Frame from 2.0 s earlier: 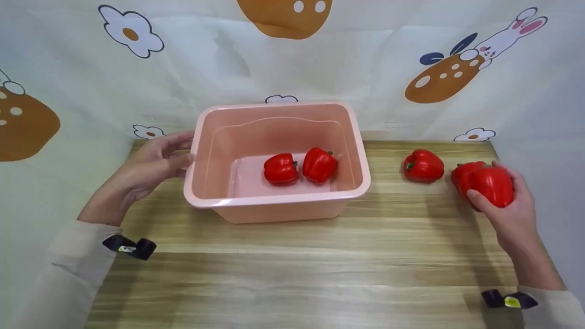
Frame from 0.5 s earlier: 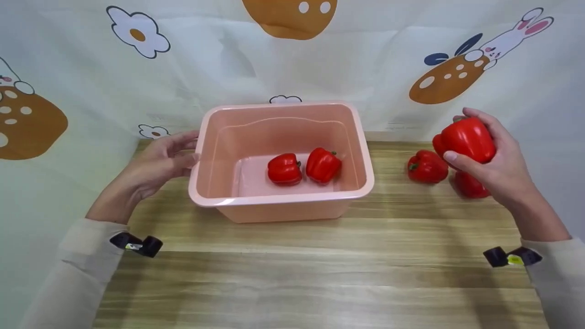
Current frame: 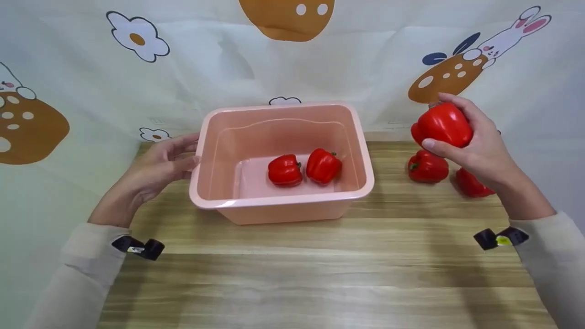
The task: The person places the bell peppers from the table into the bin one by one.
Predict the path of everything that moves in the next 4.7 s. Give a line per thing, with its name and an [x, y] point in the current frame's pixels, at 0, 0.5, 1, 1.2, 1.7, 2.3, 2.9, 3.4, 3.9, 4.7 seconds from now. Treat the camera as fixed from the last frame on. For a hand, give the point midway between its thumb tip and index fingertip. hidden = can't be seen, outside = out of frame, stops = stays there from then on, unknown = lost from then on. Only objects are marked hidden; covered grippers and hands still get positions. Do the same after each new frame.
red bell pepper: [443, 127] [415, 114] [389, 101] [376, 98] [343, 110] [327, 112] [318, 188] stops
right hand: [426, 122] [398, 111] [373, 98] [358, 99] [330, 114] [315, 120] [316, 108] [326, 112] [347, 123] [393, 137]

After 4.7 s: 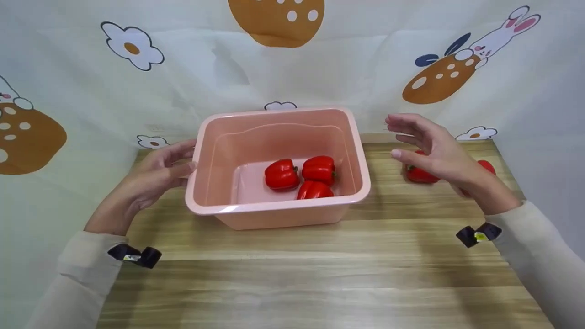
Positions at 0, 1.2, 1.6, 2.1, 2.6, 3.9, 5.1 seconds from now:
red bell pepper: [484, 170] [484, 170] [484, 170] [484, 170] [484, 170] [484, 170] [473, 165]
right hand: [388, 139] [437, 177] [456, 186] [483, 199] [504, 207] [480, 182] [468, 167]

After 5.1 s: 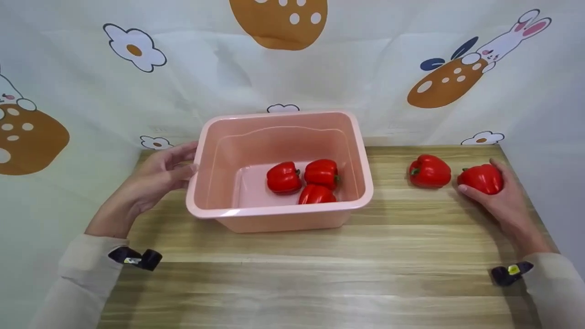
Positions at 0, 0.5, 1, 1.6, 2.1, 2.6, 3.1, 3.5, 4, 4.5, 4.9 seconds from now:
red bell pepper: [481, 180] [483, 180] [489, 175] [478, 164] [456, 151] [435, 140] [401, 125] [379, 110] [354, 104] [343, 108] [329, 117]
right hand: [473, 172] [473, 171] [480, 167] [466, 156] [444, 143] [424, 133] [391, 116] [364, 104] [340, 103] [329, 111] [316, 122]

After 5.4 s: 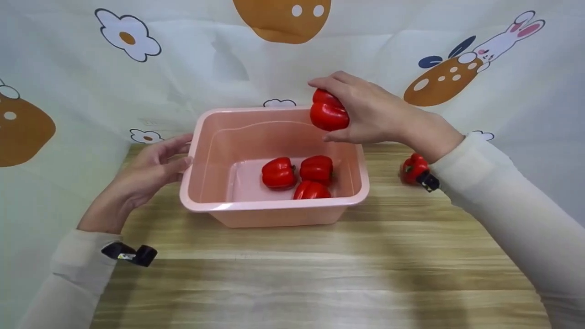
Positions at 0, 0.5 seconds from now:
red bell pepper: [329, 111] [318, 147]

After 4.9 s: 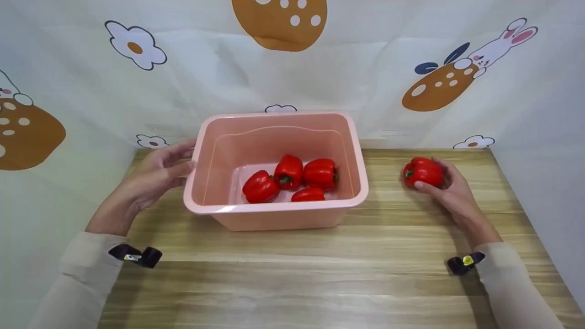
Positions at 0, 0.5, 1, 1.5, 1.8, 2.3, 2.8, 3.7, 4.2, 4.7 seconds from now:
red bell pepper: [423, 174] [419, 172] [417, 171] [421, 168] [421, 163] [421, 154] [417, 139] [405, 121] [389, 116] [370, 111]
right hand: [423, 171] [411, 167] [407, 167] [413, 162] [413, 158] [411, 149] [407, 133] [394, 117] [378, 110] [358, 108]

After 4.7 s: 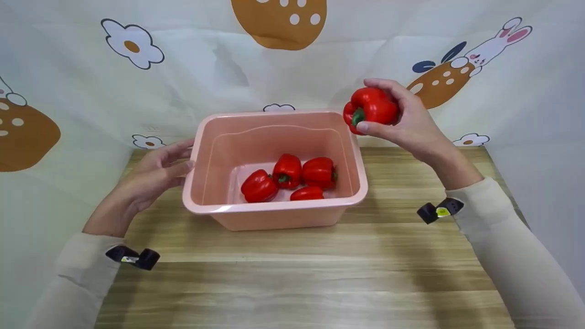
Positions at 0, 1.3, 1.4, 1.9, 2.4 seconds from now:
red bell pepper: [370, 110] [334, 114] [330, 116] [320, 124] [321, 168]
right hand: [357, 107] [317, 122] [314, 123] [305, 133] [301, 132]

